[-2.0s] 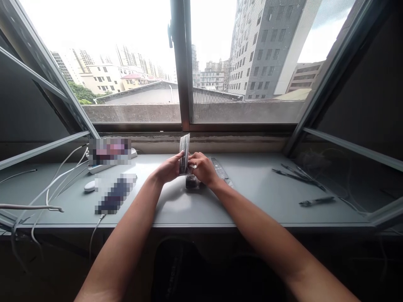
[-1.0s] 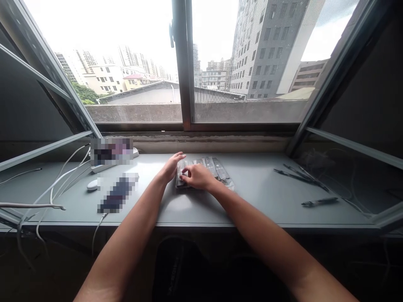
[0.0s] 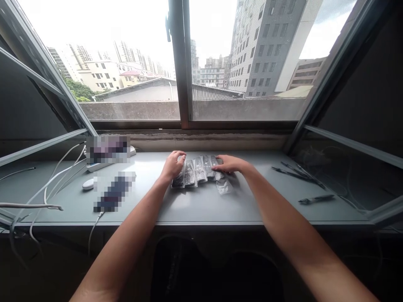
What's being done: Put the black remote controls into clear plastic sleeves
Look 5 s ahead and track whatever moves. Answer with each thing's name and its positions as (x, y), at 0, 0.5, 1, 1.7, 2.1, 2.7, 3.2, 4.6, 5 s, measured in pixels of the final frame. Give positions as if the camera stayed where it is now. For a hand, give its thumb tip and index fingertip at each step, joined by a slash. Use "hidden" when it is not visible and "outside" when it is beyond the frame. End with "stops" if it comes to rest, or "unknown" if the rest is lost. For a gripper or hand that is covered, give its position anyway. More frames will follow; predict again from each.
black remote control: (218, 168) (224, 155) (194, 166) (194, 167) (194, 168) (197, 171) (200, 174) (200, 177) (204, 169)
clear plastic sleeve: (220, 174) (226, 159) (197, 172) (194, 168) (189, 163) (186, 160) (183, 156) (180, 156) (162, 162)
left hand: (187, 157)/(188, 156) (189, 154)/(190, 154) (184, 147)/(188, 155) (181, 148)/(188, 152) (179, 145)/(187, 152) (185, 149)/(188, 156) (184, 149)/(185, 154) (178, 152)/(180, 152) (168, 159)/(160, 151)
right hand: (211, 170)/(216, 160) (220, 152)/(222, 153) (189, 167)/(192, 167) (189, 170)/(192, 172) (189, 170)/(190, 169) (190, 169)/(189, 169) (190, 169)/(189, 168) (190, 177)/(185, 177) (199, 156)/(191, 163)

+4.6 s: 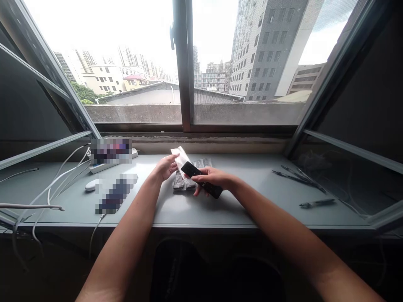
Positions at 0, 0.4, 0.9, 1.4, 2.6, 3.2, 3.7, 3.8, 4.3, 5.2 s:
black remote control: (201, 180) (206, 171) (211, 165) (208, 162) (198, 168) (204, 156) (214, 155) (215, 153) (219, 164) (216, 167)
clear plastic sleeve: (181, 159) (163, 164) (161, 174) (157, 175) stops
left hand: (180, 154)/(181, 155) (169, 161)/(161, 153) (176, 164)/(176, 163) (186, 156)/(189, 156) (186, 157)/(189, 158) (186, 157)/(189, 159) (186, 157)/(181, 145) (186, 157)/(182, 146) (185, 157)/(181, 147) (185, 157)/(184, 150)
right hand: (192, 179)/(186, 179) (200, 158)/(192, 166) (210, 157)/(201, 156) (209, 154)/(201, 156) (197, 166)/(193, 166) (203, 154)/(199, 156) (214, 148)/(210, 158) (215, 146)/(211, 154) (216, 165)/(218, 159) (210, 165)/(213, 169)

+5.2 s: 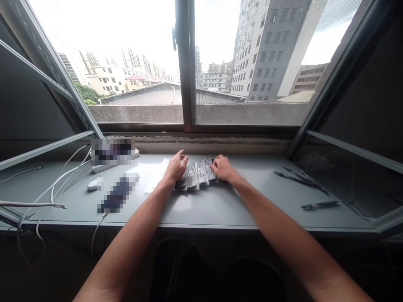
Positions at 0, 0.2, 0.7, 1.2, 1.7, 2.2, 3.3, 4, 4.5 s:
black remote control: (210, 171) (212, 165) (195, 168) (196, 170) (195, 170) (197, 169) (205, 178) (211, 168) (205, 186)
clear plastic sleeve: (210, 171) (211, 164) (195, 168) (198, 174) (198, 174) (195, 168) (189, 159) (181, 160) (178, 169)
left hand: (186, 157)/(185, 150) (186, 156)/(185, 150) (192, 154)/(191, 163) (192, 155)/(189, 157) (183, 149)/(189, 155) (187, 151)/(188, 158) (192, 155)/(191, 162) (177, 151)/(177, 152) (168, 150)/(173, 150)
right hand: (211, 165)/(214, 170) (212, 158)/(215, 163) (197, 160)/(200, 163) (195, 166)/(191, 173) (193, 173)/(194, 175) (193, 171)/(194, 173) (194, 170)/(195, 174) (200, 163)/(194, 164) (197, 190)/(184, 189)

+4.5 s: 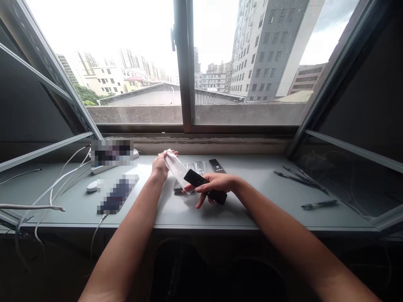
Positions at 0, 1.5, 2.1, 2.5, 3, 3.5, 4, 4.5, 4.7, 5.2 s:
black remote control: (205, 186) (211, 167) (206, 161) (208, 160) (207, 160) (207, 163) (201, 158) (199, 158) (204, 157) (207, 158)
clear plastic sleeve: (178, 169) (161, 171) (160, 173) (157, 176) stops
left hand: (168, 151)/(173, 151) (168, 167)/(160, 156) (166, 167)/(162, 156) (174, 163)/(169, 158) (178, 164)/(170, 162) (178, 160)/(172, 159) (182, 157)/(182, 156) stops
right hand: (197, 191)/(184, 190) (209, 155)/(198, 159) (209, 155)/(200, 158) (207, 154)/(200, 158) (207, 154)/(199, 158) (207, 157)/(199, 159) (200, 163)/(201, 158) (198, 164)/(198, 158) (203, 156)/(203, 159) (210, 154)/(203, 156)

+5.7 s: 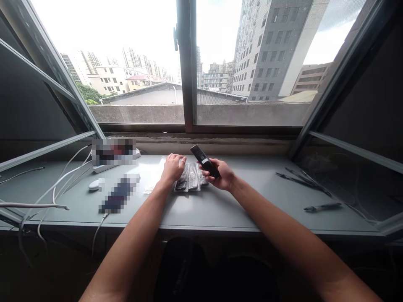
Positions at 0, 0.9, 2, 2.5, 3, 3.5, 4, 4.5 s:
black remote control: (205, 161) (205, 162) (214, 174) stops
black remote control: (202, 176) (202, 176) (202, 176) (202, 176) (203, 175) (198, 173) (194, 165) (196, 171)
clear plastic sleeve: (202, 176) (202, 176) (202, 176) (202, 176) (203, 175) (198, 172) (194, 164) (198, 176)
left hand: (185, 158)/(186, 159) (186, 159)/(187, 160) (186, 159)/(186, 161) (186, 159)/(187, 160) (187, 159)/(187, 161) (192, 156)/(193, 157) (196, 158)/(192, 149) (184, 149)/(186, 155)
right hand: (208, 158)/(203, 162) (199, 166)/(200, 161) (210, 167)/(210, 168) (199, 197)/(195, 179) (202, 185)/(205, 183) (199, 169)/(203, 170) (197, 164)/(199, 158) (192, 180)/(196, 183)

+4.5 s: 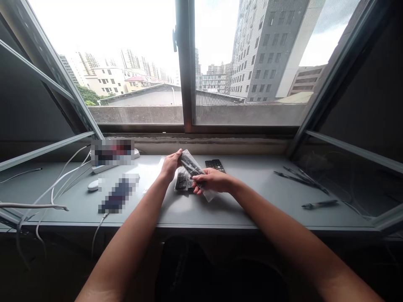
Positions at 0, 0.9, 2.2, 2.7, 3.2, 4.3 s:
black remote control: (195, 169) (198, 172) (204, 178) (210, 170) (207, 177) (207, 178)
clear plastic sleeve: (198, 174) (196, 170) (189, 157) (172, 151) (182, 155) (182, 170)
left hand: (183, 148)/(185, 154) (186, 150)/(190, 158) (188, 151)/(191, 159) (171, 148)/(171, 149) (187, 156)/(188, 156) (187, 156)/(186, 158)
right hand: (191, 179)/(195, 182) (192, 173)/(195, 176) (194, 171)/(194, 174) (201, 161)/(198, 163) (197, 172)/(190, 173) (196, 176)/(188, 173)

